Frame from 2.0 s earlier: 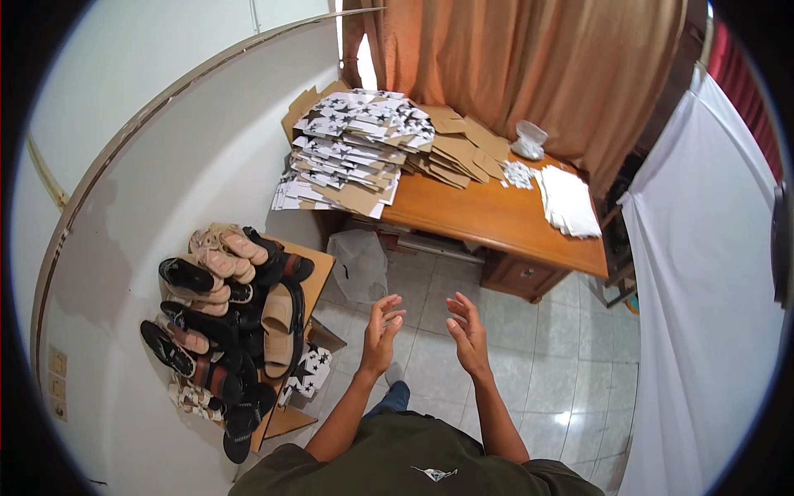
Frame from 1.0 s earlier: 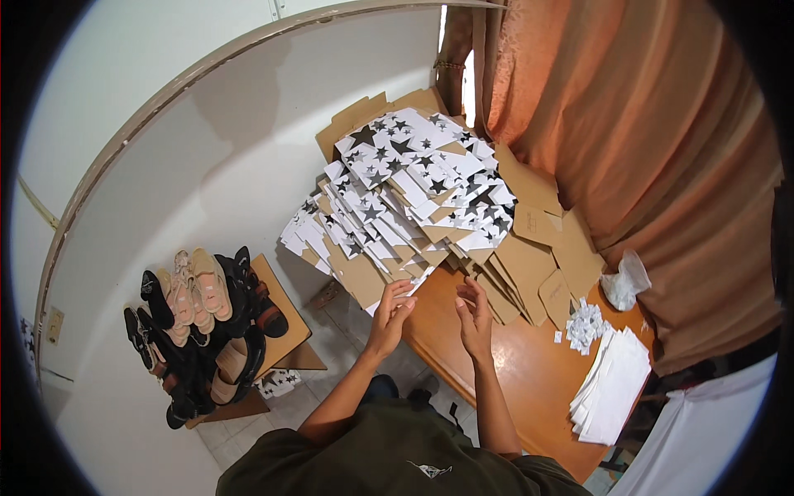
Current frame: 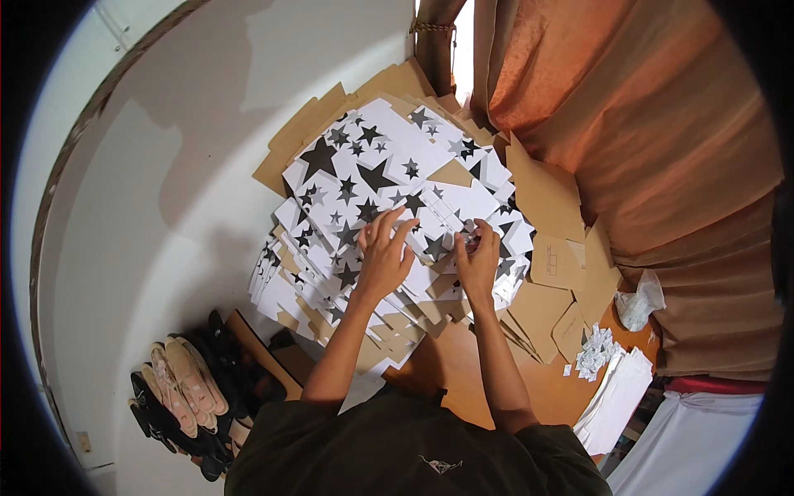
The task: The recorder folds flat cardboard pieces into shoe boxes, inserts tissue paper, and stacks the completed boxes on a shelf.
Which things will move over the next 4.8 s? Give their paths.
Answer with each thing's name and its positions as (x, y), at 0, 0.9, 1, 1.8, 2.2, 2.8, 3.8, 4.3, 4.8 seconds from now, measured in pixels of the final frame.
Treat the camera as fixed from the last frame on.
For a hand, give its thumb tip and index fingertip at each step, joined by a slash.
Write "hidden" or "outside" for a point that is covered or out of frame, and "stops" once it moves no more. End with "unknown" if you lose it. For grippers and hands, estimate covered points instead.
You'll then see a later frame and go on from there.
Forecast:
star-patterned cardboard shoe box: (376, 186) (436, 239) (444, 261) (643, 462) (640, 469) (601, 442) (606, 448) (632, 454) (599, 445)
left hand: (408, 248)/(413, 222) (412, 264)/(436, 233) (421, 276)/(440, 246) (615, 467)/(619, 448) (644, 451)/(650, 407) (563, 413)/(594, 365) (571, 420)/(584, 379) (558, 464)/(587, 429) (587, 413)/(573, 361)
right hand: (459, 236)/(477, 221) (483, 275)/(510, 244) (478, 289)/(510, 252) (570, 426)/(623, 414) (603, 437)/(624, 424) (610, 417)/(625, 402) (602, 448)/(614, 416) (608, 445)/(628, 417) (586, 444)/(597, 427)

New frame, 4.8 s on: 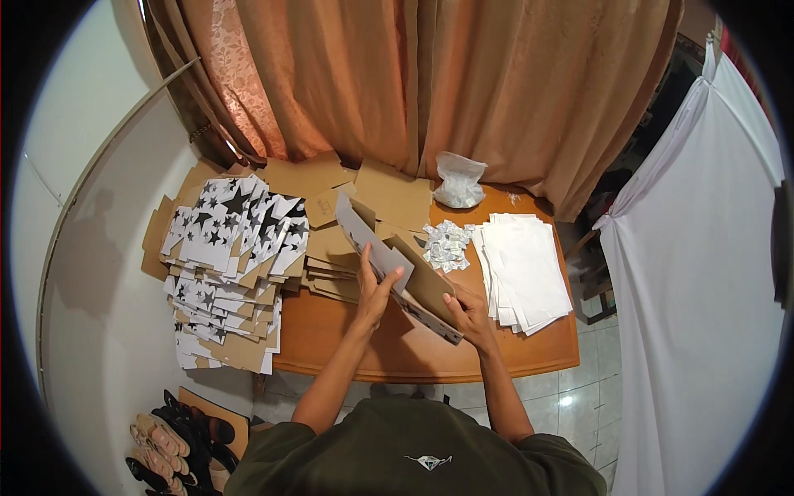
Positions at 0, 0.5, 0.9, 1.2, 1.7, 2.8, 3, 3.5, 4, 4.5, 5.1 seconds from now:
star-patterned cardboard shoe box: (399, 270) (425, 262) (427, 267) (424, 268) (425, 278) (422, 289) (423, 292) (422, 298) (416, 282) (414, 274) (415, 288)
left hand: (401, 268)/(363, 245) (401, 285)/(375, 237) (425, 286)/(404, 240) (425, 282)/(404, 240) (428, 303)/(413, 249) (418, 308)/(412, 252) (421, 311)/(415, 256) (417, 316)/(415, 263) (416, 298)/(400, 248) (416, 289)/(396, 238) (414, 309)/(401, 255)
right hand: (447, 298)/(442, 276) (444, 300)/(449, 264) (434, 299)/(448, 262) (434, 300)/(446, 263) (434, 298)/(448, 267) (434, 280)/(487, 221) (440, 264)/(486, 207) (461, 249)/(467, 230) (432, 308)/(437, 290) (435, 315)/(434, 304) (432, 313)/(437, 297)

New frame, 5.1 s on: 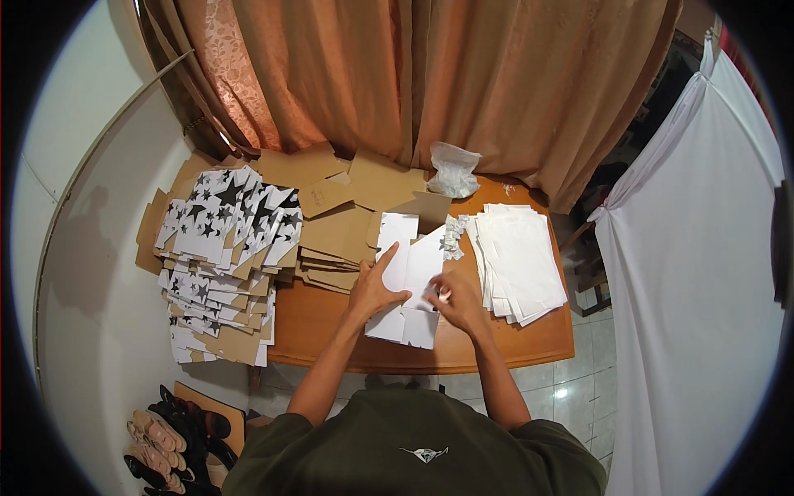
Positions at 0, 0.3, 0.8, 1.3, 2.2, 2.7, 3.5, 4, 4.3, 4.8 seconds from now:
star-patterned cardboard shoe box: (408, 278) (417, 288) (423, 297) (417, 293) (407, 279) (414, 270) (407, 259) (411, 232) (434, 214) (427, 230)
left hand: (407, 299)/(394, 245) (418, 308)/(406, 253) (422, 317)/(415, 263) (413, 311)/(408, 261) (412, 293)/(391, 249) (420, 287)/(396, 241) (418, 278)/(385, 237) (415, 281)/(353, 242) (390, 301)/(365, 229) (340, 240)/(347, 222)
right hand: (425, 303)/(430, 287) (434, 277)/(457, 250) (455, 245)/(480, 211) (447, 267)/(436, 261) (427, 297)/(436, 270) (423, 299)/(432, 299) (425, 294)/(446, 258) (483, 267)/(459, 267) (490, 265)/(500, 250) (473, 269)/(507, 234)

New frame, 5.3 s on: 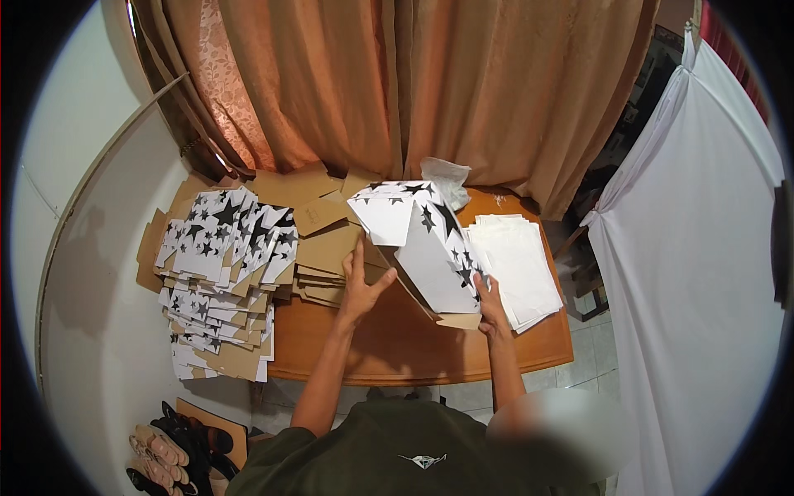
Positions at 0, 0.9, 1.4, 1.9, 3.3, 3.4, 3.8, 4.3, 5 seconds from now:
star-patterned cardboard shoe box: (419, 248) (416, 279) (413, 292) (411, 302) (405, 298) (404, 288) (404, 281) (398, 276) (409, 284)
left hand: (390, 271)/(358, 236) (415, 294)/(391, 254) (415, 305)/(395, 263) (411, 319)/(405, 275) (404, 311)/(387, 277) (404, 302)/(383, 268) (408, 298)/(384, 261) (403, 291)/(376, 259) (408, 300)/(387, 264)
right hand: (476, 274)/(483, 273) (434, 298)/(451, 269) (440, 293)/(446, 280) (438, 270)/(424, 261) (424, 304)/(432, 286) (418, 315)/(426, 303) (417, 314)/(425, 309) (412, 310)/(418, 301) (422, 267)/(431, 241)

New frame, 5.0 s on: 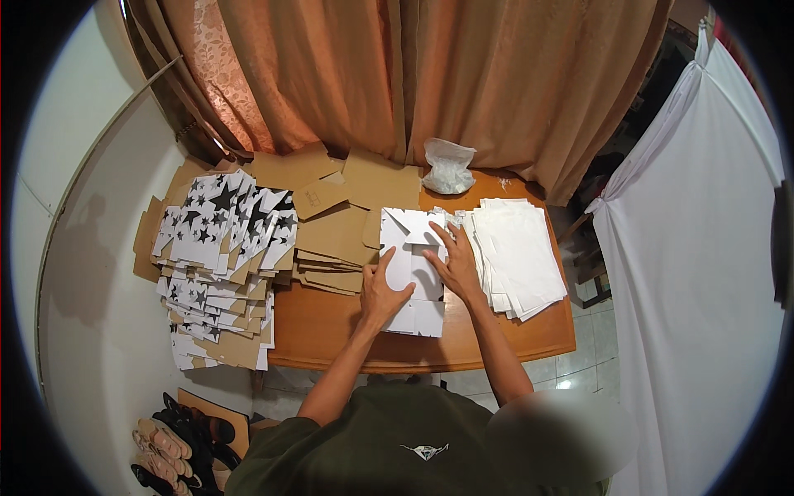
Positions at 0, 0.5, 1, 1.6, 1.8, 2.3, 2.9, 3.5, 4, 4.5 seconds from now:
star-patterned cardboard shoe box: (412, 272) (412, 272) (411, 269) (404, 268) (405, 269) (404, 260) (416, 250) (411, 255) stops
left hand: (411, 288)/(389, 250) (411, 289)/(392, 251) (410, 288)/(391, 250) (406, 284)/(382, 249) (410, 287)/(384, 251) (410, 278)/(371, 241) (410, 266)/(383, 240) (412, 272)/(376, 243) (413, 271)/(378, 243) (420, 276)/(377, 250)
right hand: (426, 254)/(436, 226) (443, 250)/(413, 235) (442, 246)/(415, 236) (422, 274)/(445, 236) (411, 304)/(436, 259) (414, 300)/(443, 249) (431, 287)/(452, 241) (431, 291)/(450, 245) (433, 287)/(452, 243) (427, 293)/(447, 244)

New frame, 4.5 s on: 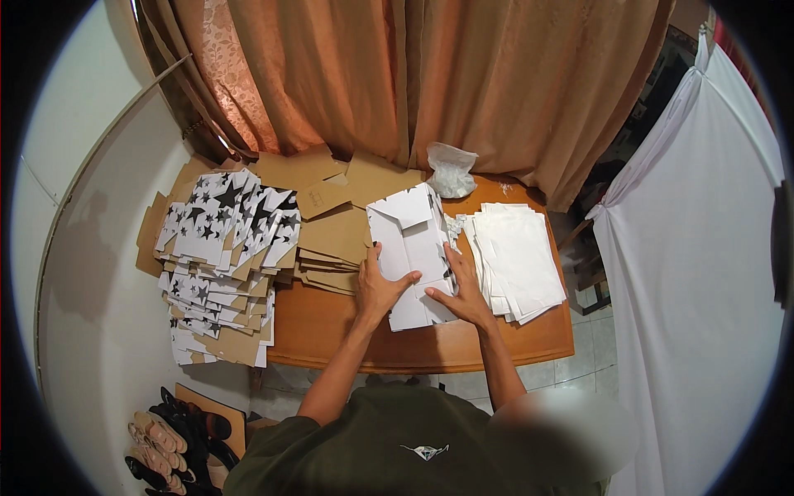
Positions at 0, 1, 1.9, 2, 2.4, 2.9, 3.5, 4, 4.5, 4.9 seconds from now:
star-patterned cardboard shoe box: (412, 257) (418, 271) (416, 280) (417, 280) (409, 278) (406, 282) (400, 279) (393, 282) (395, 288) (390, 283)
left hand: (419, 275)/(378, 249) (423, 283)/(397, 249) (394, 267)/(383, 241) (393, 268)/(382, 243) (415, 285)/(393, 254) (414, 295)/(401, 258) (405, 280)/(390, 251) (400, 288)/(388, 254) (399, 301)/(390, 259) (391, 306)/(381, 265)
right hand: (426, 293)/(446, 245) (416, 293)/(448, 242) (440, 292)/(449, 252) (445, 293)/(446, 254) (428, 297)/(437, 256) (420, 299)/(435, 241) (412, 322)/(412, 276) (405, 325)/(408, 271) (399, 280)/(415, 241) (407, 259)/(416, 226)

